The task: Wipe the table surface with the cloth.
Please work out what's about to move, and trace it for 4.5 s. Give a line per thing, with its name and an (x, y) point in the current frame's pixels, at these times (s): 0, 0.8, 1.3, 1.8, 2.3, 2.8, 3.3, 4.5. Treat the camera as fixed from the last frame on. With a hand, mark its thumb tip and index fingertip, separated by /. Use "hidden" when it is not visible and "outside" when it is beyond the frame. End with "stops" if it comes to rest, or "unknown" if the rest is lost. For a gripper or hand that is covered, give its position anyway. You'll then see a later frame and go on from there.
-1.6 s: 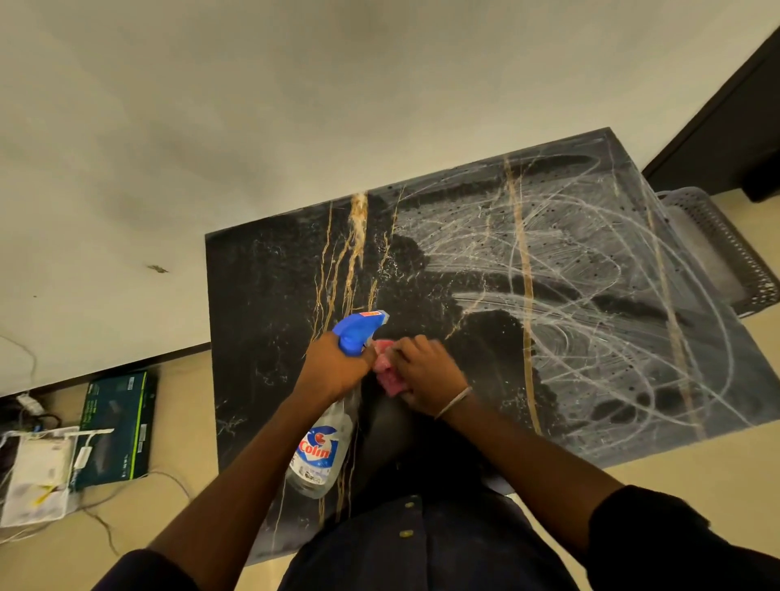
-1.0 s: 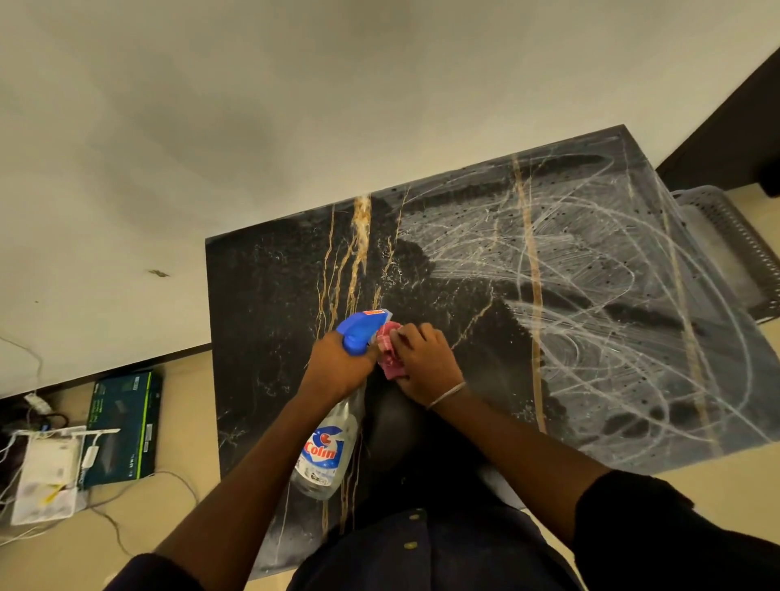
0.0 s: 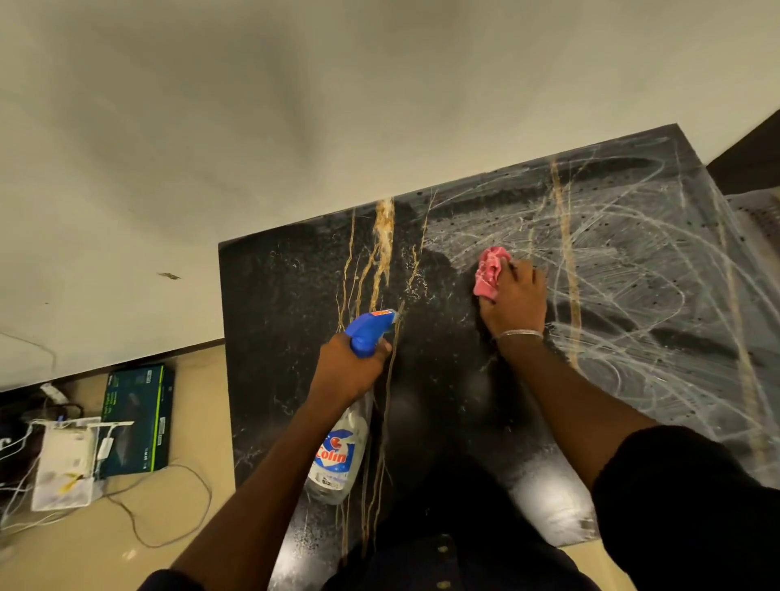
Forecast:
Colin spray bottle with blue nozzle: (349, 422) (346, 384) (344, 363) (332, 363) (266, 413) (277, 443) (411, 360) (459, 327)
pink checked cloth: (491, 273) (488, 227) (484, 201) (349, 236) (383, 209) (325, 257) (538, 172) (454, 252)
left hand: (383, 344)/(380, 341) (377, 312)/(373, 309) (380, 293)/(372, 291) (363, 294)/(357, 290) (295, 336)/(287, 334) (311, 360)/(300, 362) (428, 284)/(419, 285) (479, 256)/(466, 253)
right hand: (487, 295)/(509, 266) (476, 250)/(504, 225) (491, 223)/(500, 195) (364, 259)/(360, 229) (377, 240)/(398, 206) (341, 279)/(332, 244) (539, 198)/(558, 167) (460, 277)/(460, 251)

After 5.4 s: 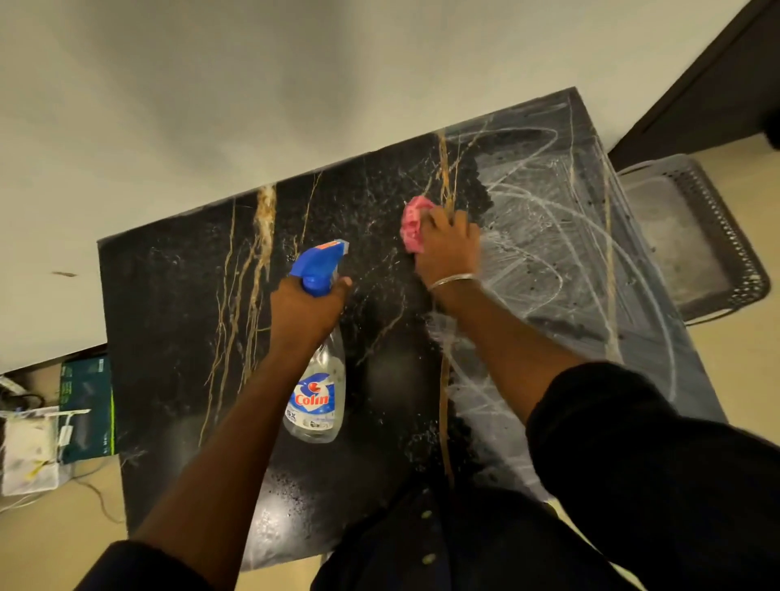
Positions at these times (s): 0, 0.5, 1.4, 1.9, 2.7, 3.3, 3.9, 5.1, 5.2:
Colin spray bottle with blue nozzle: (322, 359) (330, 382) (340, 398) (354, 408) (339, 433) (325, 471) (338, 467) (335, 506) (335, 512)
pink checked cloth: (416, 224) (402, 248) (376, 294) (411, 284) (399, 323) (492, 312) (508, 313) (395, 418) (440, 396)
left hand: (343, 278)/(330, 279) (350, 295)/(335, 290) (365, 310)/(357, 315) (381, 319)/(374, 325) (369, 345)/(358, 352) (366, 385)/(356, 389) (381, 384)/(371, 383) (384, 426)/(373, 417) (390, 430)/(378, 429)
right hand: (429, 247)/(432, 217) (353, 312)/(349, 285) (397, 324)/(385, 287) (420, 320)/(422, 275) (416, 362)/(412, 320) (493, 350)/(505, 306) (511, 357)/(524, 306) (411, 456)/(406, 410) (453, 438)/(454, 390)

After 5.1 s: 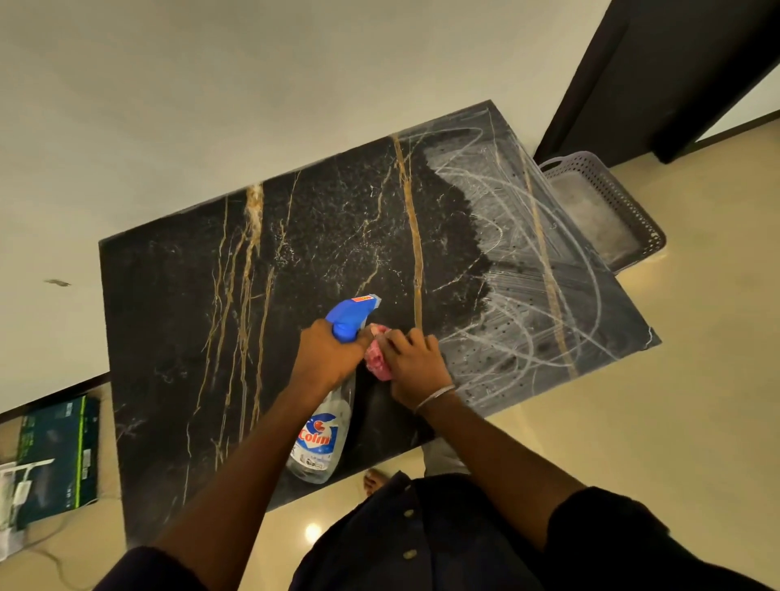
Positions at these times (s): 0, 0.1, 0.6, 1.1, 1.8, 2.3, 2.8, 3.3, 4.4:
Colin spray bottle with blue nozzle: (331, 402) (332, 403) (329, 414) (329, 434) (336, 456) (337, 465) (388, 463) (425, 445) (407, 400)
pink checked cloth: (378, 352) (414, 327) (379, 365) (439, 351) (455, 376) (498, 368) (443, 397) (478, 376) (518, 314)
left hand: (368, 328)/(358, 325) (373, 328)/(363, 330) (372, 339)/(361, 341) (372, 357)/(360, 358) (379, 376)/(369, 379) (379, 382)/(366, 383) (429, 390)/(413, 391) (460, 367)/(445, 366) (432, 317)/(422, 326)
right hand: (395, 384)/(387, 344) (429, 362)/(426, 321) (393, 397)/(386, 357) (441, 388)/(451, 347) (457, 419)/(464, 378) (504, 407)/(512, 369) (461, 435)/(451, 389) (492, 415)/(485, 373) (527, 346)/(530, 310)

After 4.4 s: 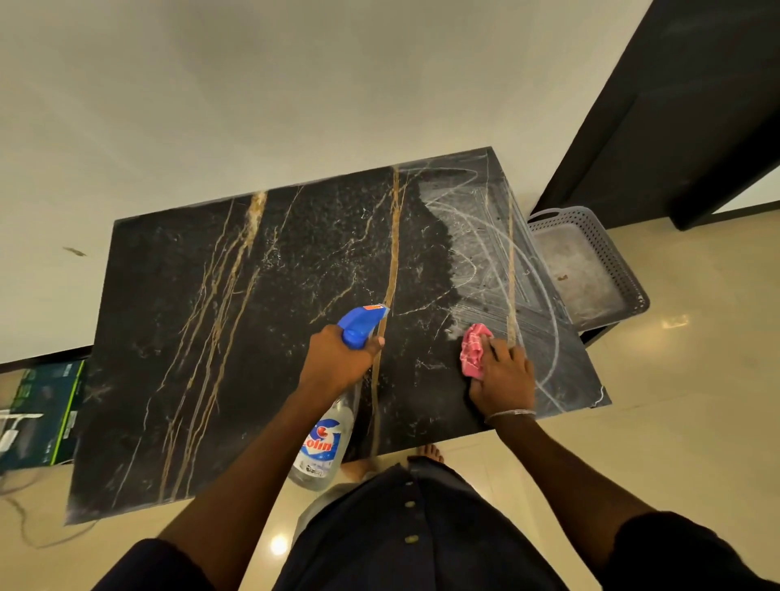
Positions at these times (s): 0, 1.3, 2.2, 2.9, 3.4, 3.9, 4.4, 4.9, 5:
Colin spray bottle with blue nozzle: (338, 411) (319, 367) (351, 347) (355, 331) (353, 316) (349, 308) (348, 290) (353, 265) (354, 262)
pink checked cloth: (475, 351) (461, 317) (466, 293) (460, 271) (467, 253) (391, 263) (373, 227) (426, 202) (386, 201)
left hand: (377, 338)/(367, 344) (370, 306)/(357, 310) (393, 288)/(382, 292) (394, 274)/(383, 279) (390, 261)/(380, 265) (383, 252)/(374, 254) (383, 233)/(373, 234) (388, 213)/(378, 215) (389, 206)/(378, 204)
right hand: (478, 383)/(487, 349) (466, 348)/(474, 311) (463, 324)/(477, 291) (458, 299)/(470, 271) (472, 278)/(479, 245) (406, 279)/(399, 256) (381, 259)/(380, 240) (426, 225)/(436, 203) (388, 230)/(393, 214)

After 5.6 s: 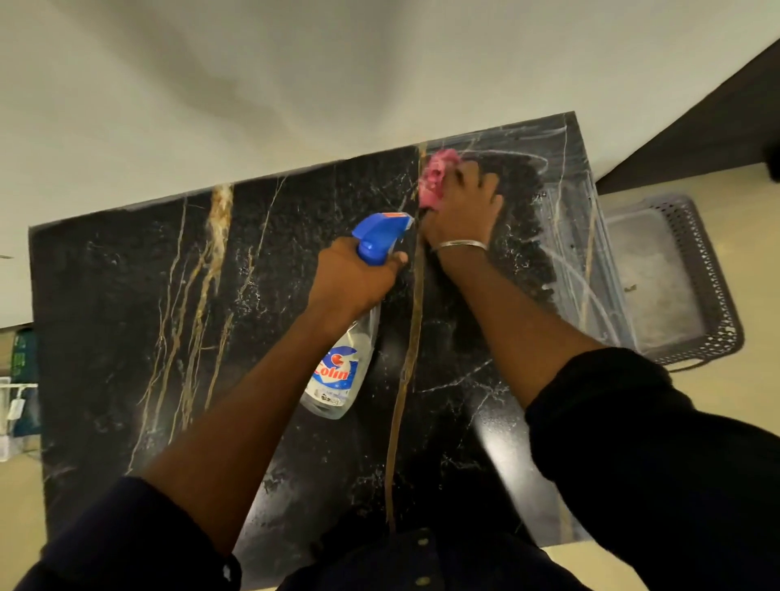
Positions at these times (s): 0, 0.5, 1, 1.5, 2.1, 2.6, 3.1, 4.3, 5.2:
Colin spray bottle with blue nozzle: (352, 336) (337, 342) (328, 426) (315, 467) (304, 453) (300, 428) (307, 391) (324, 367) (374, 420)
pink checked cloth: (436, 178) (488, 165) (451, 320) (424, 346) (414, 346) (410, 329) (474, 208) (449, 159) (584, 192)
left hand: (399, 253)/(385, 250) (388, 263)/(377, 260) (393, 342)/(375, 320) (381, 382)/(357, 381) (369, 371)/(346, 364) (358, 340)/(339, 345) (348, 295)/(336, 305) (362, 268)/(348, 276) (419, 319)/(405, 318)
right hand: (439, 212)/(455, 172) (495, 199)/(505, 172) (447, 316)/(431, 313) (419, 348)/(401, 328) (411, 347)/(393, 323) (408, 325)/(389, 310) (468, 226)/(474, 225) (475, 188)/(460, 147) (588, 232)/(596, 193)

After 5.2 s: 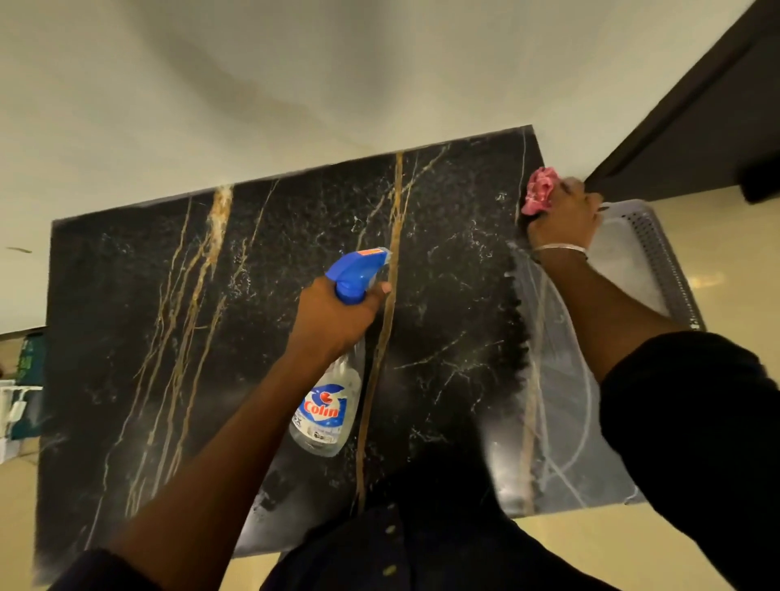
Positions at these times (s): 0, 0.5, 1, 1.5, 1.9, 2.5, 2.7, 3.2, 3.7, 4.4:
Colin spray bottle with blue nozzle: (338, 370) (360, 372) (366, 384) (371, 409) (385, 417) (387, 450) (384, 462) (379, 500) (379, 560) outside
pink checked cloth: (540, 191) (466, 240) (427, 280) (531, 274) (519, 311) (456, 364) (578, 342) (445, 407) (530, 425) (637, 474)
left hand: (379, 283)/(368, 284) (409, 286)/(396, 283) (420, 300)/(407, 298) (436, 328)/(415, 330) (456, 342)/(433, 339) (451, 372)/(437, 369) (451, 382)/(436, 384) (445, 420)/(436, 414) (447, 481)/(430, 471) (451, 558)/(431, 528)
right hand: (545, 226)/(551, 193) (483, 269)/(477, 233) (439, 310)/(436, 271) (532, 311)/(545, 267) (532, 350)/(531, 305) (475, 399)/(467, 355) (580, 385)/(594, 339) (459, 441)/(455, 397) (525, 459)/(550, 424) (624, 503)/(651, 483)

